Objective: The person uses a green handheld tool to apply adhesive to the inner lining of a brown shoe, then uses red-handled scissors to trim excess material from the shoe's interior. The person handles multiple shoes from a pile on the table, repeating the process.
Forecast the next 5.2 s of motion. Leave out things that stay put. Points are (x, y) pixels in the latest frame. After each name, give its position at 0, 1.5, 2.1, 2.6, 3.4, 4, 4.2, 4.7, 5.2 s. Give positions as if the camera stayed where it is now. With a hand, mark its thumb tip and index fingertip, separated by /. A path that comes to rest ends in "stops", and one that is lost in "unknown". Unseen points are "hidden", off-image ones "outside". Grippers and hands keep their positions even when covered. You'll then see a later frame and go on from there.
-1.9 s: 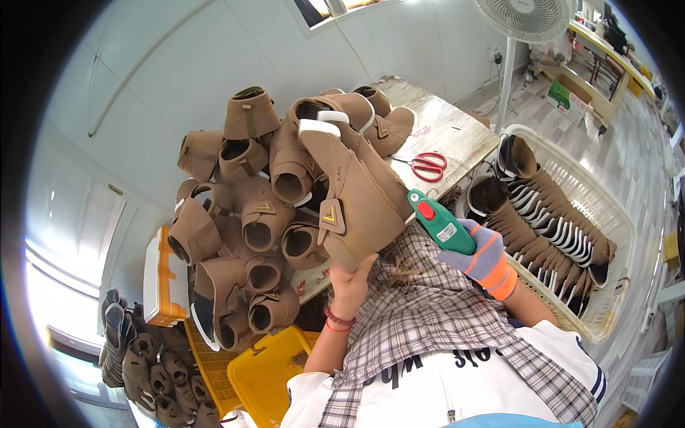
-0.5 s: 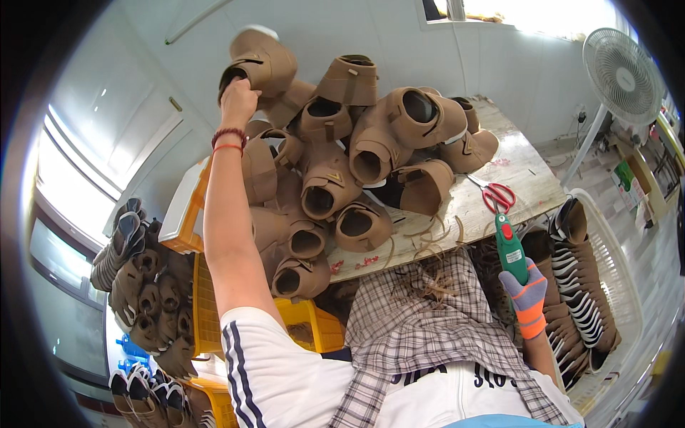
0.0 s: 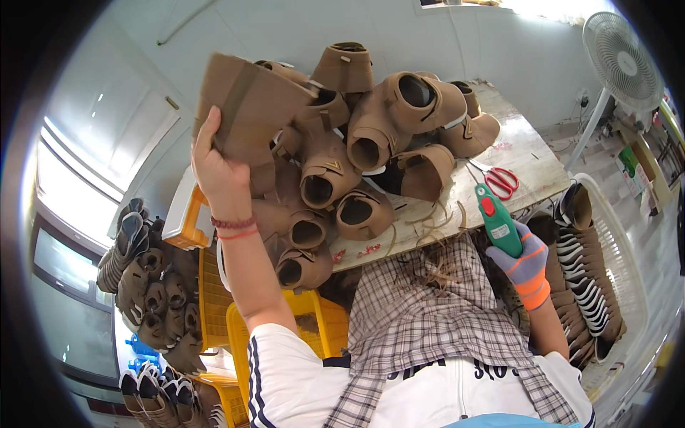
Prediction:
green handheld tool: (498, 221) (467, 244) (466, 232) (474, 219) (530, 160) (520, 165) stops
brown shoe upper: (252, 107) (389, 177) (386, 168) (391, 168) (420, 242) (342, 289) (318, 292) (326, 292) (342, 284)
left hand: (212, 110)/(218, 94) (335, 176)/(349, 157) (388, 222)/(387, 206) (401, 239)/(410, 228) (398, 305)/(400, 297) (319, 336)/(318, 329) (283, 351)/(280, 335) (277, 343)/(279, 326) (280, 326)/(293, 317)
right hand: (490, 250)/(505, 224) (462, 275)/(481, 236) (458, 269)/(471, 232) (464, 255)/(477, 227) (522, 167)/(536, 170) (423, 232)/(435, 212) (392, 236)/(401, 206) (458, 266)/(459, 254) (447, 246)/(439, 230)

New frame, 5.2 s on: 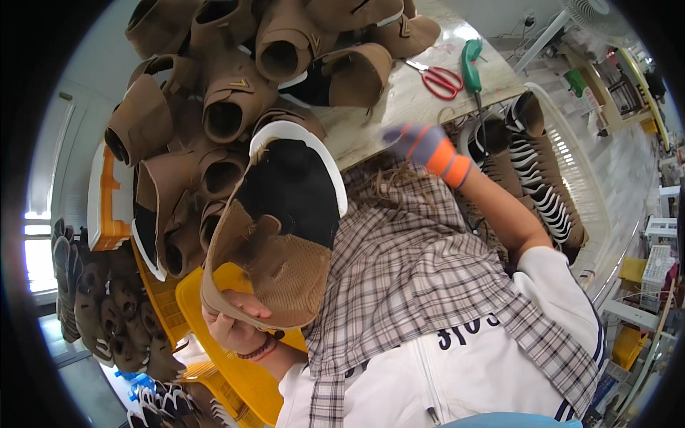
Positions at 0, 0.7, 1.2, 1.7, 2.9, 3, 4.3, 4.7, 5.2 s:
red-handled scissors: (432, 77) (436, 85) (373, 183) (373, 186) (383, 185) (382, 188) (383, 228) stops
brown shoe upper: (278, 230) (332, 225) (325, 223) (326, 220) (331, 229) stops
left hand: (221, 310)/(232, 292) (273, 238)/(290, 235) (269, 229)/(286, 223) (274, 224)/(289, 216) (276, 236)/(291, 228) (276, 237)/(290, 230) (280, 256)/(299, 254) (278, 253)/(298, 249) (277, 241)/(292, 235)
right hand: (397, 157)/(385, 139) (439, 94)/(449, 84) (392, 185)/(380, 164) (389, 191)/(381, 169) (395, 191)/(391, 172) (395, 193)/(393, 173) (395, 226)/(391, 210) stops

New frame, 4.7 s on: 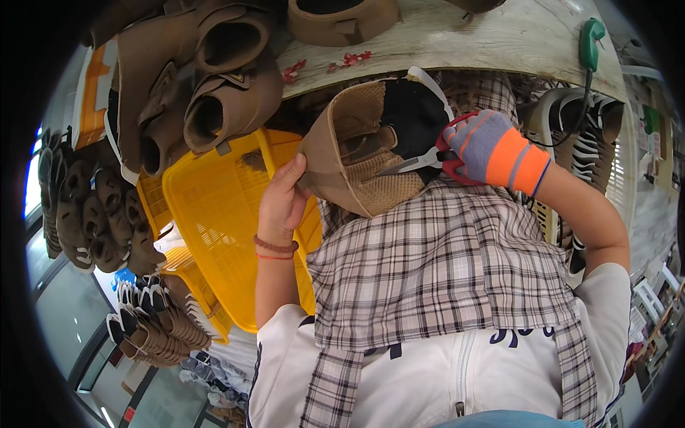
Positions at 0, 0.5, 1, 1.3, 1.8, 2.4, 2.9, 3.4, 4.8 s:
red-handled scissors: (435, 158) (431, 155) (427, 108) (430, 105) (429, 106) (396, 152) (392, 153) (409, 141) (403, 154)
brown shoe upper: (369, 143) (368, 141) (371, 132) (372, 130) (371, 136) (363, 147) stops
left hand: (292, 153)/(319, 152) (294, 139)/(316, 134) (295, 123)/(314, 117) (298, 121)/(317, 115) (291, 128)/(313, 127) (290, 155)/(315, 152) (289, 155)/(315, 155) (291, 163)/(319, 170) (331, 181)/(334, 167)
right hand: (454, 165)/(457, 144) (450, 163)/(453, 144) (441, 115)/(444, 90) (448, 111)/(446, 86) (451, 118)/(451, 96) (421, 152)/(424, 135) (419, 146)/(415, 134) (424, 151)/(429, 131) (418, 170)/(438, 149)

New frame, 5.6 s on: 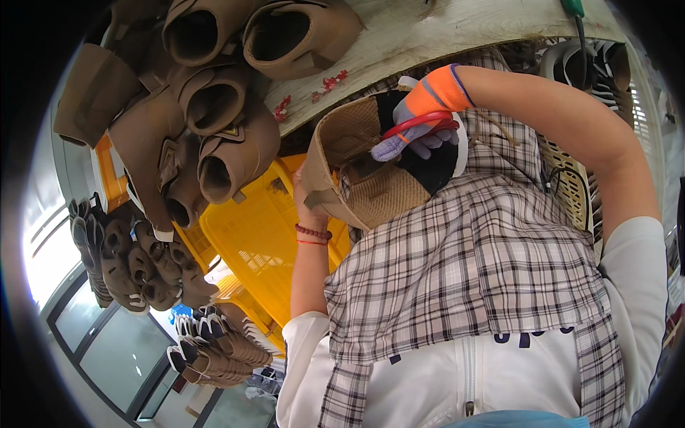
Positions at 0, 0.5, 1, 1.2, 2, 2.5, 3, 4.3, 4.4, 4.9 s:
red-handled scissors: (390, 136) (389, 147) (422, 152) (435, 151) (462, 113) (437, 103) (411, 102) (422, 108) (419, 108) (437, 97)
brown shoe upper: (375, 158) (375, 160) (374, 155) (374, 158) (375, 144) (367, 143) (363, 138) (367, 143) (369, 142) (374, 155)
left hand: (309, 160)/(321, 151) (308, 159)/(319, 149) (341, 163)/(328, 144) (346, 165)/(338, 144) (320, 163)/(328, 153) (297, 163)/(311, 149) (301, 159)/(315, 147) (306, 161)/(323, 147) (307, 161)/(325, 146) (308, 171)/(327, 159)
right hand: (380, 152)/(433, 157) (389, 168)/(422, 152) (426, 173)/(453, 159) (437, 166)/(467, 160) (467, 132)/(469, 129) (451, 119)/(453, 88) (429, 104)/(423, 81) (439, 111)/(430, 86) (437, 111)/(427, 86) (448, 109)/(452, 88)

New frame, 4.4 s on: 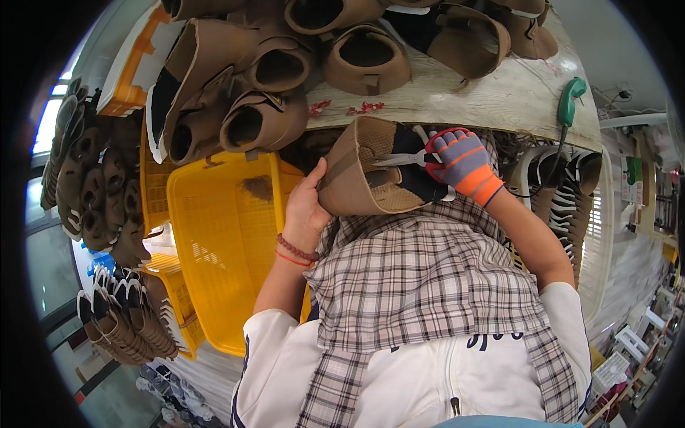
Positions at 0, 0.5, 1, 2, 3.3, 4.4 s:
red-handled scissors: (422, 158) (438, 156) (453, 101) (397, 48) (492, 110) (531, 134)
brown shoe upper: (199, 7) (199, 7) (199, 7) (199, 7) (199, 7) (322, 87)
left hand: (321, 160)/(338, 156) (321, 166)/(337, 166) (334, 52)/(322, 52) (343, 53)/(336, 49) (272, 85)/(276, 67) (208, 164)/(227, 120)
right hand: (435, 166)/(436, 144) (442, 168)/(452, 153) (455, 117)/(469, 103) (418, 41)/(430, 38) (479, 120)/(496, 110) (517, 149)/(538, 120)

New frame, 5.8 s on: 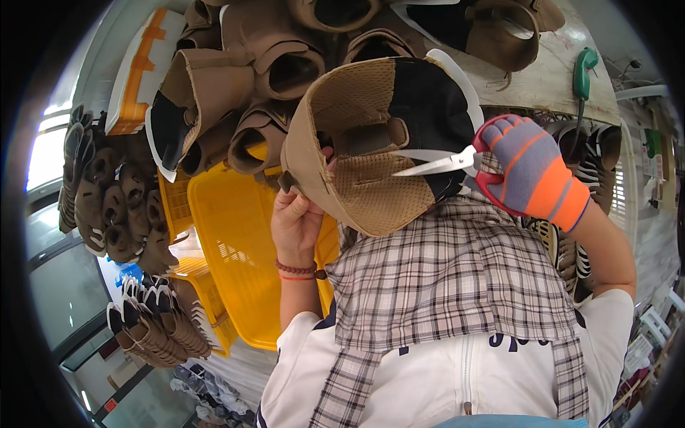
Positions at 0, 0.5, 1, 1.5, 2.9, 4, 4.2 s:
red-handled scissors: (469, 159) (448, 180) (447, 179) (447, 184) (439, 175) (454, 178) (451, 183)
brown shoe upper: (375, 144) (374, 148) (382, 148) (384, 150) (384, 152) (391, 151) (390, 151)
left hand: (304, 195)/(307, 169) (309, 205)/(304, 167) (308, 204)/(304, 169) (311, 202)/(307, 167) stops
right hand: (485, 172)/(486, 146) (465, 191)/(471, 171) (465, 189)/(471, 167) (463, 197)/(469, 173) (455, 184)/(459, 162) (467, 190)/(474, 168) (467, 191)/(474, 170)

